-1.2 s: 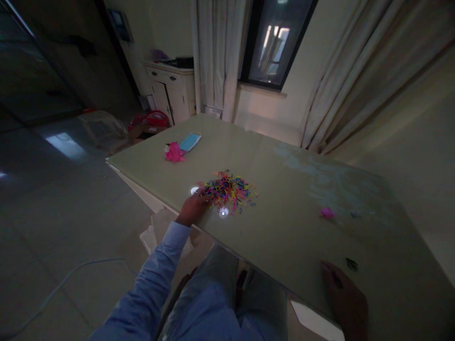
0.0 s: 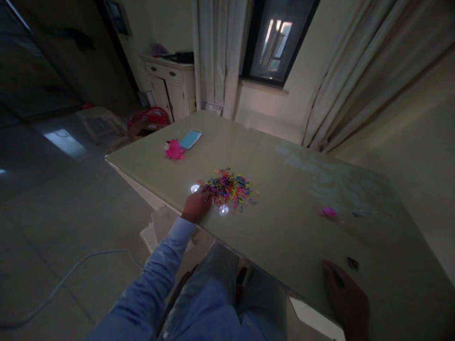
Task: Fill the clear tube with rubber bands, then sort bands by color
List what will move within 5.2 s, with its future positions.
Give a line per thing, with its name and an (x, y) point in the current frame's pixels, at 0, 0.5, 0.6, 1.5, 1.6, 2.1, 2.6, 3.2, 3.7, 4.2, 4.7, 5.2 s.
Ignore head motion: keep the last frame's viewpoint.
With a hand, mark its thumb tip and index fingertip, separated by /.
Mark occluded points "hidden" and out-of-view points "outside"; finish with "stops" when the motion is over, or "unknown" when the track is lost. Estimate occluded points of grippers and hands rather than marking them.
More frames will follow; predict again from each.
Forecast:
black rubber band: hidden (214, 193) (220, 198) (332, 248) (348, 256) (346, 258) hidden hidden hidden hidden hidden hidden
blue rubber band: hidden hidden hidden hidden hidden hidden hidden hidden (255, 202) (277, 209) (300, 226) (323, 234)
left hand: (211, 196)/(212, 196) (216, 193)/(215, 197) (220, 196)/(219, 201) (331, 249)/(324, 246) (343, 254)/(339, 253) (340, 255)/(343, 256) (303, 241)/(304, 240) (257, 234)/(261, 236) stops
right hand: (325, 266)/(323, 264) (326, 266)/(324, 263) (326, 266)/(323, 264) (326, 268)/(316, 261) (326, 269)/(316, 261) (323, 271)/(314, 268) (327, 269)/(317, 263) (272, 212)/(269, 206) (256, 203)/(255, 204) (280, 213)/(274, 214) (306, 227)/(302, 230) (326, 237)/(320, 235)

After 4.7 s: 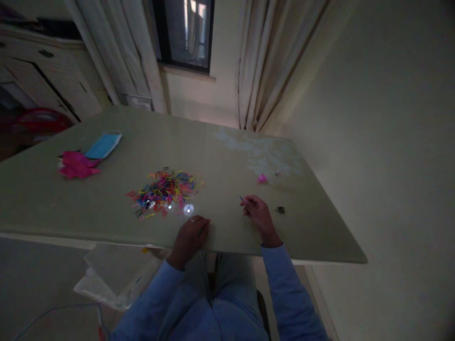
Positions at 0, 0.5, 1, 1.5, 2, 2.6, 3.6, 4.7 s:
blue rubber band: (241, 199) (261, 198) stops
blue rubber band: hidden hidden hidden hidden (191, 197) (238, 202) (257, 200) (257, 200)
left hand: (207, 225)/(211, 222) (207, 224)/(210, 222) (207, 224)/(210, 222) (187, 209)/(187, 207) (191, 200)/(190, 207) (236, 204)/(235, 212) (249, 201)/(249, 200) (207, 222)/(212, 221)
right hand: (244, 199)/(243, 202) (263, 199)/(260, 199) (262, 205)/(260, 202) (253, 217)/(252, 216) (254, 219)/(252, 218) (253, 220)/(250, 219) (253, 221)/(248, 221) (196, 186)/(193, 186)

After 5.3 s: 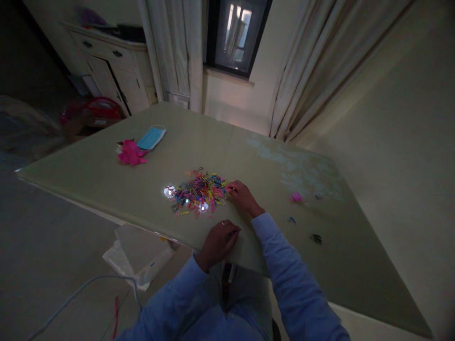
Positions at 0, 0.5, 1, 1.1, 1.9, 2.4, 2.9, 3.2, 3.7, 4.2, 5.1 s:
blue rubber band: (227, 189) (270, 208) (301, 227) (298, 227) (290, 223) stops
orange-red rubber band: hidden hidden hidden hidden hidden (205, 211) (212, 210) (263, 229) (300, 245) stops
left hand: (237, 233)/(241, 232) (236, 232)/(239, 232) (235, 231)/(237, 230) (235, 230)/(236, 229) (233, 226)/(235, 224) (207, 216)/(208, 213) (214, 211)/(213, 215) (262, 227)/(257, 230) (301, 245)/(298, 245) (297, 246)/(298, 244) (290, 244)/(294, 239)
right hand: (226, 189)/(225, 192) (272, 215)/(270, 215) (300, 226)/(297, 227) (302, 227)/(297, 227) (289, 240)/(284, 238) (289, 239)/(284, 238) (289, 240)/(284, 238) (289, 241)/(283, 239) (303, 279)/(298, 275) (301, 279)/(295, 277) (299, 273)/(293, 270)

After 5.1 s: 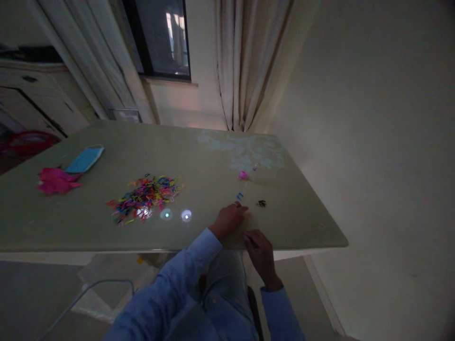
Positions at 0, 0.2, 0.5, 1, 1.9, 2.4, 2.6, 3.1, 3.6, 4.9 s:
orange-red rubber band: (247, 213) (248, 211) (260, 217) (254, 218) hidden hidden hidden hidden hidden hidden
black rubber band: hidden hidden hidden hidden hidden (171, 195) (174, 192) (176, 192) (234, 196) hidden
left hand: (241, 216)/(245, 211) (248, 213)/(247, 214) (258, 220)/(257, 221) (251, 218)/(254, 218) (189, 224)/(192, 223) (188, 224)/(193, 224) (188, 224)/(192, 224) (187, 224)/(191, 223) (186, 222)/(189, 221) (179, 219)/(184, 219)
right hand: (246, 236)/(242, 236) (245, 237)/(241, 236) (247, 239)/(242, 240) (246, 239)/(242, 240) (174, 197)/(172, 198) (171, 196)/(170, 200) (172, 192)/(170, 196) (175, 199)/(177, 199) (234, 200)/(235, 203) (222, 216)/(221, 213)

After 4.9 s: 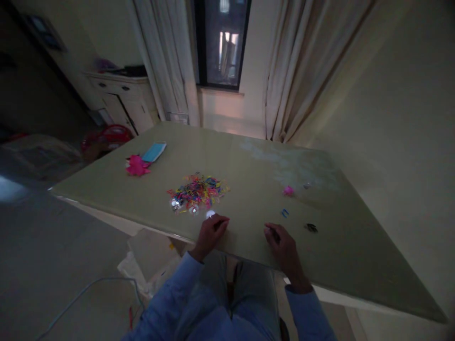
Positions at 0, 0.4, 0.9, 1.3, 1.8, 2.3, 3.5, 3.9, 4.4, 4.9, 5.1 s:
black rubber band: hidden hidden (174, 206) (172, 203) (200, 210) (262, 213) (309, 220) stops
left hand: (226, 222)/(228, 222) (172, 209)/(174, 207) (172, 210)/(177, 209) (169, 204)/(173, 205) (200, 212)/(201, 216) (265, 214)/(261, 219) (308, 217)/(308, 215) (240, 220)/(241, 219) (229, 228)/(231, 227) (227, 226)/(230, 228) (226, 226)/(229, 229)
right hand: (268, 230)/(265, 226) (253, 231)/(251, 229) (252, 231)/(251, 230) (252, 231)/(251, 230) (252, 232)/(250, 231) (252, 234)/(247, 233) (249, 238)/(245, 236) (253, 234)/(249, 234) (224, 197)/(222, 195) (208, 187)/(207, 188) (208, 186)/(207, 188)

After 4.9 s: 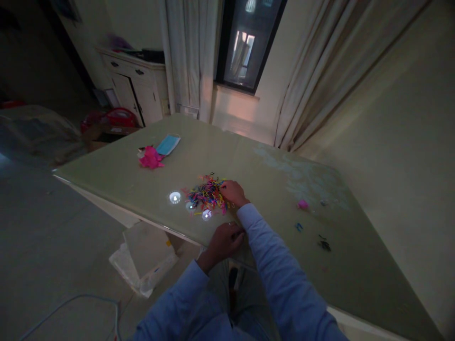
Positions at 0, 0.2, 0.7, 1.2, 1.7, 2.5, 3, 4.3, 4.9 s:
black rubber band: (222, 186) (222, 184) (245, 190) (280, 222) (314, 243) (322, 237) hidden hidden hidden
left hand: (242, 234)/(244, 237) (241, 234)/(243, 237) (241, 232)/(242, 236) (241, 231)/(240, 233) (242, 230)/(239, 230) (241, 230)/(237, 229) (241, 229)/(238, 230) (224, 184)/(225, 185) (234, 183)/(232, 185)
right hand: (222, 189)/(220, 191) (222, 189)/(220, 190) (242, 192)/(236, 198) (284, 227)/(280, 226) (322, 247)/(316, 247) (327, 240)/(324, 240) (320, 246)/(314, 245) (283, 251)/(278, 250) (283, 251)/(278, 250)

